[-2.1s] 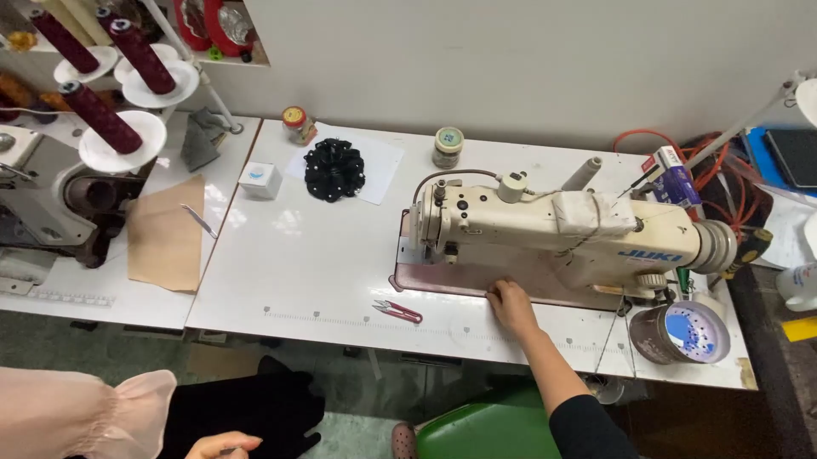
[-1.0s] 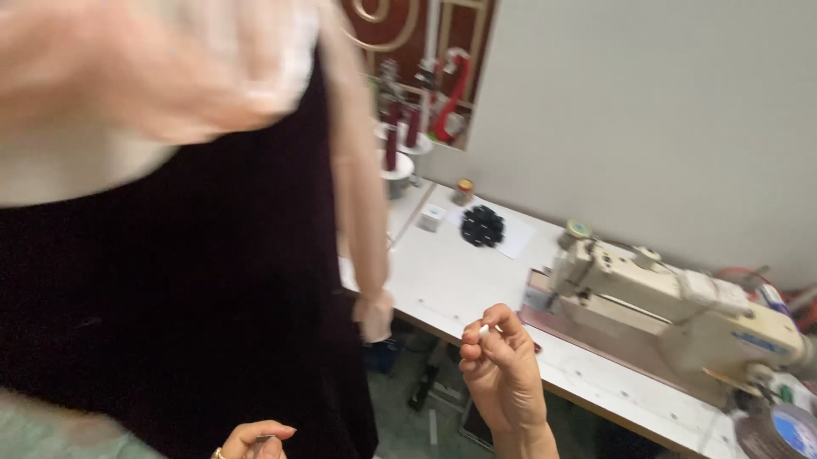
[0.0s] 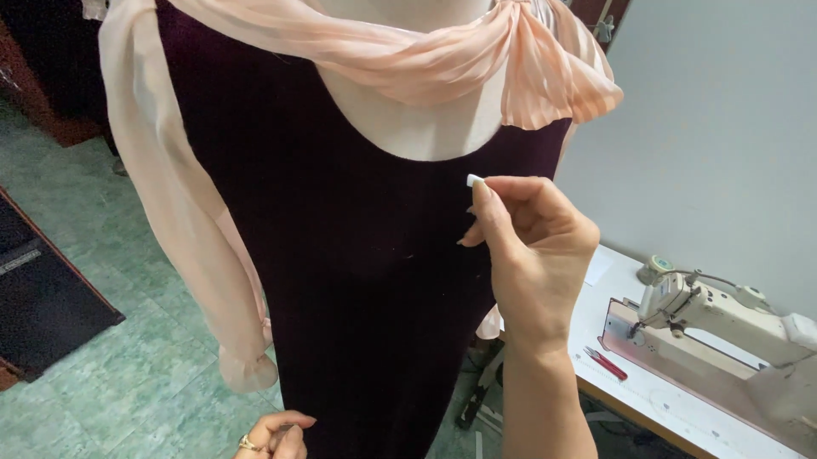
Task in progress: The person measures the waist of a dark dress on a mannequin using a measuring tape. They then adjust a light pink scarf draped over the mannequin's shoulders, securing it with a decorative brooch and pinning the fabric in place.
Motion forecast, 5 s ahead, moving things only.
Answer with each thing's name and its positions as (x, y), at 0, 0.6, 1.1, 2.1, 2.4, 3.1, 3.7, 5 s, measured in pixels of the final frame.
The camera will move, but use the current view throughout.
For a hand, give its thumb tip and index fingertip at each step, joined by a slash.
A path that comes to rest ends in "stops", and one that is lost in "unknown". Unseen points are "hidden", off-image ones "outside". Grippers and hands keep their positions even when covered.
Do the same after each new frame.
small white tailor's chalk: (474, 181) (449, 169) (455, 191) (449, 198) (459, 229) (454, 225) (439, 375) hidden
left hand: (296, 426)/(308, 419) (303, 424)/(316, 416) (301, 425)/(313, 419) (308, 429)/(318, 427) (308, 430)/(319, 426) (307, 430)/(319, 429) (327, 428)/(341, 426) outside
right hand: (477, 184)/(479, 192) (452, 169)/(453, 184) (459, 192)/(462, 208) (452, 198)/(453, 215) (463, 230)/(467, 249) (456, 229)/(457, 246) (441, 376)/(445, 383) (475, 439)/(441, 410)

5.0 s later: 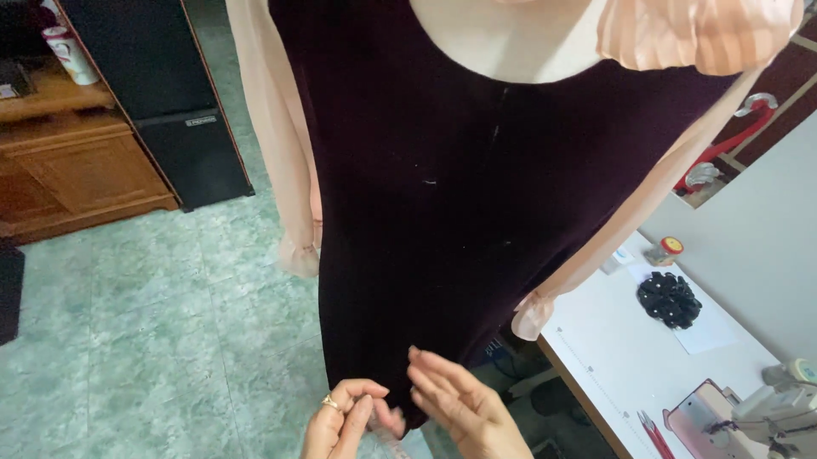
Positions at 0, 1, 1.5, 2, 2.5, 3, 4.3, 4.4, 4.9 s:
small white tailor's chalk: hidden hidden (432, 319) (422, 314) (445, 274) (452, 272) (462, 204) stops
white and yellow measuring tape: (397, 450) (395, 431) (394, 418) (369, 406) (340, 397) (324, 397) hidden hidden hidden
left hand: (371, 399)/(388, 395) (436, 348)/(441, 350) (426, 328)/(427, 332) (415, 322)/(413, 325) (386, 318)/(378, 329) (374, 325)/(365, 336) stops
right hand: (435, 394)/(420, 354) (442, 333)/(420, 282) (464, 309)/(442, 298) (425, 316)/(420, 312) (444, 280)/(438, 284) (456, 274)/(449, 279) (460, 210)/(463, 222) (459, 210)/(462, 221) (459, 216)/(459, 228)

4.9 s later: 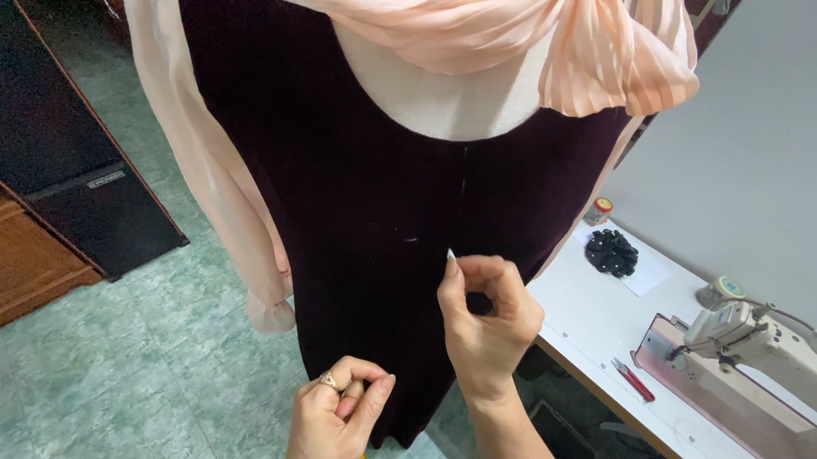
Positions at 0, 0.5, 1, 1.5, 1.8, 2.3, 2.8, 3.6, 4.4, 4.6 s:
white and yellow measuring tape: hidden (376, 439) (432, 440) (443, 373) (432, 310) (436, 273) (444, 265) (434, 260) (450, 256) (459, 252)
left hand: (385, 377)/(383, 391) (368, 377)/(371, 409) (444, 388)/(449, 372) (383, 353)/(390, 337) (323, 296)/(324, 289) (302, 271)/(300, 267) (308, 260)/(311, 262) (307, 254)/(309, 259) (309, 252)/(306, 252) (303, 254)/(299, 252)
right hand: (454, 263)/(457, 275) (423, 378)/(419, 366) (433, 392)/(417, 426) (481, 408)/(512, 419) (515, 338)/(520, 347) (535, 295)/(534, 290) (537, 280)/(540, 286) (533, 269)/(537, 275) (573, 260)/(574, 269) (574, 249)/(577, 256)

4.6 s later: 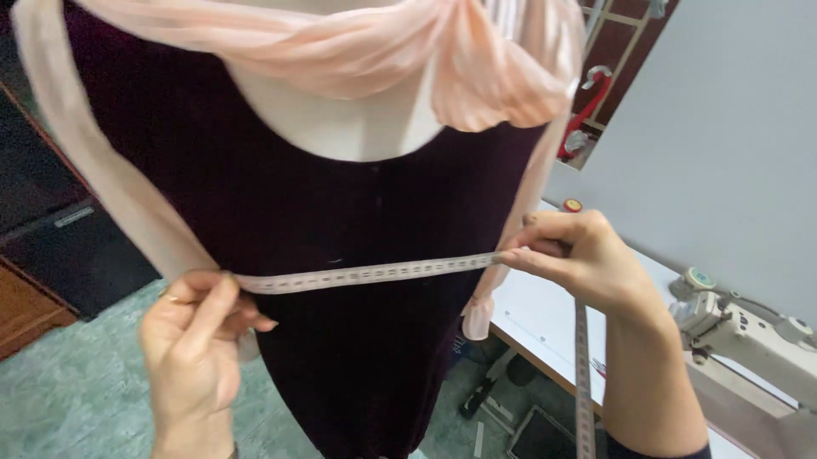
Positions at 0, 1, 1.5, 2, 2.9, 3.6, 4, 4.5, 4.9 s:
white and yellow measuring tape: (389, 270) (398, 273) (400, 273) (401, 274) (397, 276) (391, 278) (405, 267) (411, 269) (405, 279)
left hand: (232, 285)/(227, 283) (214, 287)/(221, 298) (213, 290)/(218, 296) (214, 290)/(219, 298) (234, 292)/(233, 293) (236, 288)/(221, 303) (230, 289)/(213, 305) (205, 299)/(187, 321) (231, 296)/(235, 306)
right hand: (501, 259)/(507, 265) (510, 242)/(512, 248) (510, 243)/(511, 248) (512, 244)/(512, 247) (506, 243)/(520, 252) (505, 244)/(509, 249) (522, 234)/(527, 240) (555, 228)/(557, 234) (531, 245)/(539, 251)

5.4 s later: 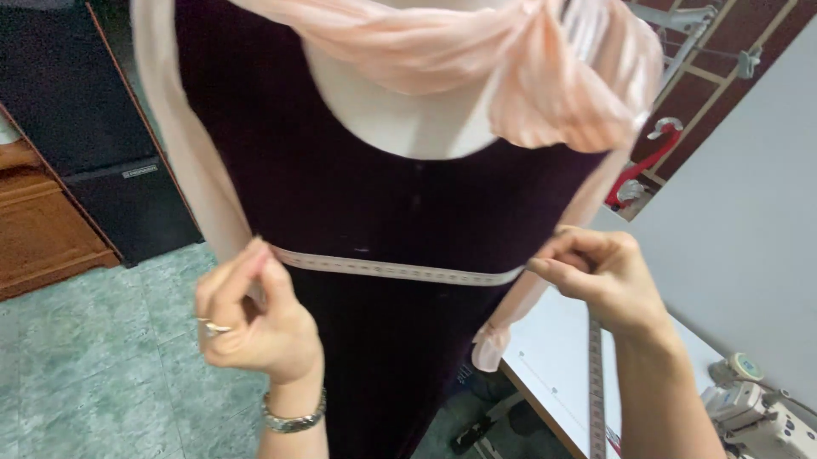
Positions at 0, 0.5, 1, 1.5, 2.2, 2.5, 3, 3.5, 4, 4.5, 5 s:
small white tailor's chalk: hidden hidden hidden hidden hidden hidden hidden hidden (474, 315) (446, 307) (443, 302)
white and yellow measuring tape: (415, 273) (442, 274) (467, 279) (474, 281) (470, 280) (459, 277) (450, 279) (457, 306) (442, 300) (462, 320) (452, 310)
left hand: (257, 248)/(261, 250) (350, 284)/(303, 257) (427, 283)/(331, 260) (422, 281)/(332, 260) (418, 281)/(328, 261) (428, 276)/(322, 262) (428, 271)/(293, 276) (425, 278)/(281, 286) (417, 280)/(277, 279) (417, 275)/(277, 286) (421, 273)/(274, 285)
right hand: (532, 266)/(540, 272) (536, 264)/(545, 272) (550, 269)/(551, 273) (550, 267)/(555, 273) (549, 264)/(555, 270) (538, 263)/(547, 271) (539, 270)/(545, 277) (478, 451)/outside (479, 333)/(457, 320) (454, 318)/(435, 311) (449, 314)/(430, 300)

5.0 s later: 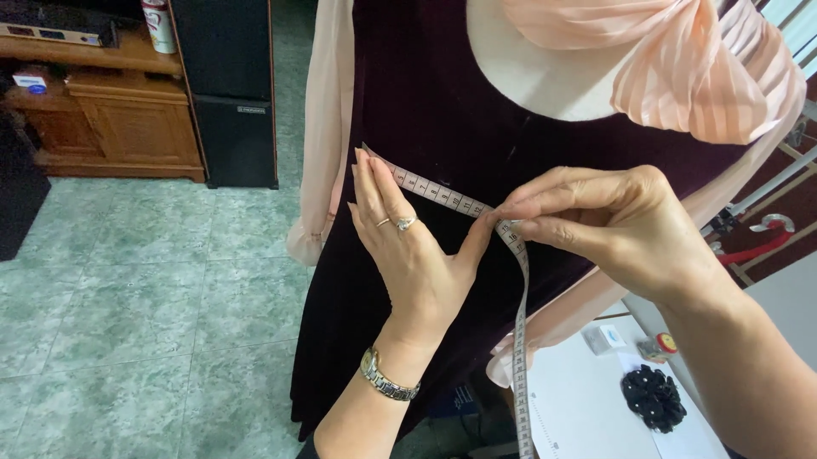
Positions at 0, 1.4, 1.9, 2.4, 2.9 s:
right hand: (517, 235)/(504, 216) (481, 192)/(484, 190) (479, 187)/(483, 189) (507, 167)/(522, 195) (561, 326)/(553, 325)

